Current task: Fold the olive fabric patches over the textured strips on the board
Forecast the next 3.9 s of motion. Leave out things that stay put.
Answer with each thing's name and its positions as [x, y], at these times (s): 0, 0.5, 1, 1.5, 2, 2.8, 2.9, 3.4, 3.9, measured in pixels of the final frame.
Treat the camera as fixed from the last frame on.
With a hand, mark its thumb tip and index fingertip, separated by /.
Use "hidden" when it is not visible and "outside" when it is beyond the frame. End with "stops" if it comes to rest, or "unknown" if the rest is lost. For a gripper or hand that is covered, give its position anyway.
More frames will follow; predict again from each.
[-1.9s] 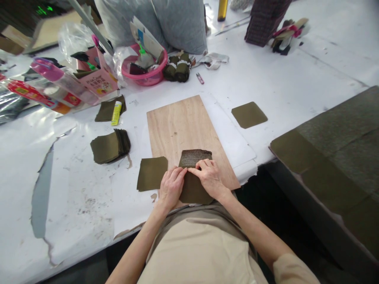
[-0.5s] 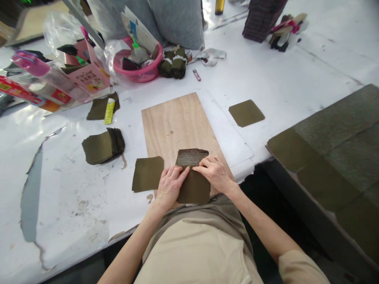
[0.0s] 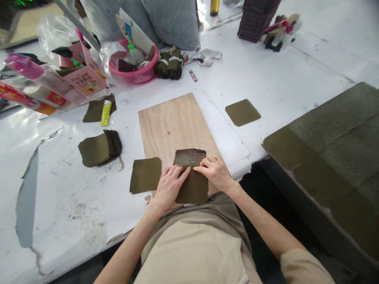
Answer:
left hand: [181, 178]/[189, 168] [183, 177]/[192, 168] [186, 177]/[197, 167] [188, 178]/[199, 168] [189, 177]/[201, 168] [187, 178]/[199, 169] [188, 178]/[199, 169] [180, 178]/[186, 170] [176, 177]/[174, 180]
right hand: [199, 170]/[194, 168] [202, 170]/[198, 168] [205, 170]/[201, 169] [207, 170]/[204, 170] [209, 170]/[206, 168] [211, 172]/[204, 169] [211, 172]/[204, 168] [212, 173]/[203, 169] [200, 173]/[198, 169]

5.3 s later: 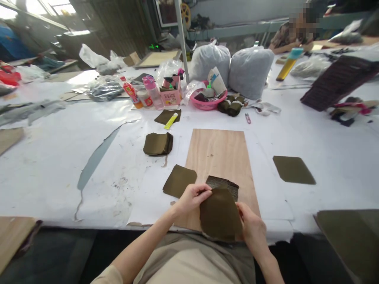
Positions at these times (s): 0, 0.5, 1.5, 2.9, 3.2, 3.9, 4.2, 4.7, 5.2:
olive fabric patch: [220, 213] [184, 183] [179, 182] stops
olive fabric patch: hidden [217, 217] [211, 217] [211, 223] [211, 222] [209, 222] [210, 221] stops
left hand: [212, 192]/[212, 197] [171, 176]/[172, 171] [201, 197]/[204, 195] [217, 201]/[214, 202] [217, 200]/[211, 198] [216, 200]/[208, 197] [215, 199]/[212, 194] stops
right hand: [236, 208]/[234, 208] [230, 209]/[233, 211] [227, 218]/[225, 213] [224, 209]/[225, 207] [230, 216]/[232, 215] [220, 206]/[219, 206] [221, 207]/[219, 204] stops

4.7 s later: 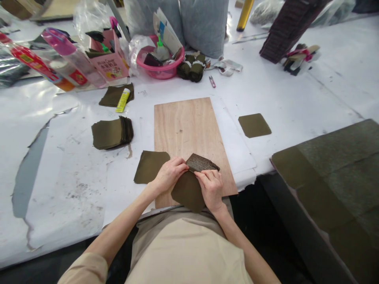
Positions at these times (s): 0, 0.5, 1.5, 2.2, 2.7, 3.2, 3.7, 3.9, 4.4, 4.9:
olive fabric patch: [188, 191] [189, 191] [190, 190] [190, 191] [190, 190] [190, 189] [194, 191] stops
left hand: [188, 169]/[187, 171] [188, 170]/[188, 170] [185, 172]/[189, 171] [186, 174]/[190, 171] [185, 174]/[191, 171] [180, 172]/[185, 168] [187, 178]/[194, 171] [187, 178]/[194, 171] [187, 178]/[193, 171] [189, 181]/[197, 172]
right hand: [199, 177]/[195, 174] [198, 176]/[195, 174] [199, 176]/[194, 172] [198, 176]/[193, 171] [198, 177]/[193, 171] [198, 176]/[194, 172] [201, 176]/[197, 173] [213, 175]/[209, 172] [206, 178]/[202, 177] [206, 179]/[202, 177]

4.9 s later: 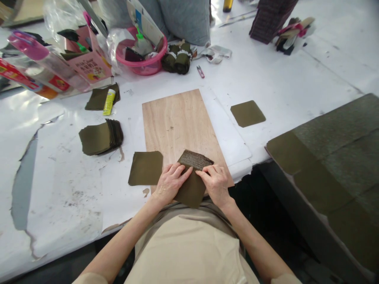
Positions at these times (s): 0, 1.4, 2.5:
left hand: [184, 178]/[191, 168] [189, 179]/[198, 171] [194, 181]/[203, 174]
right hand: [200, 174]/[197, 173] [204, 176]/[200, 173] [209, 177]/[206, 176]

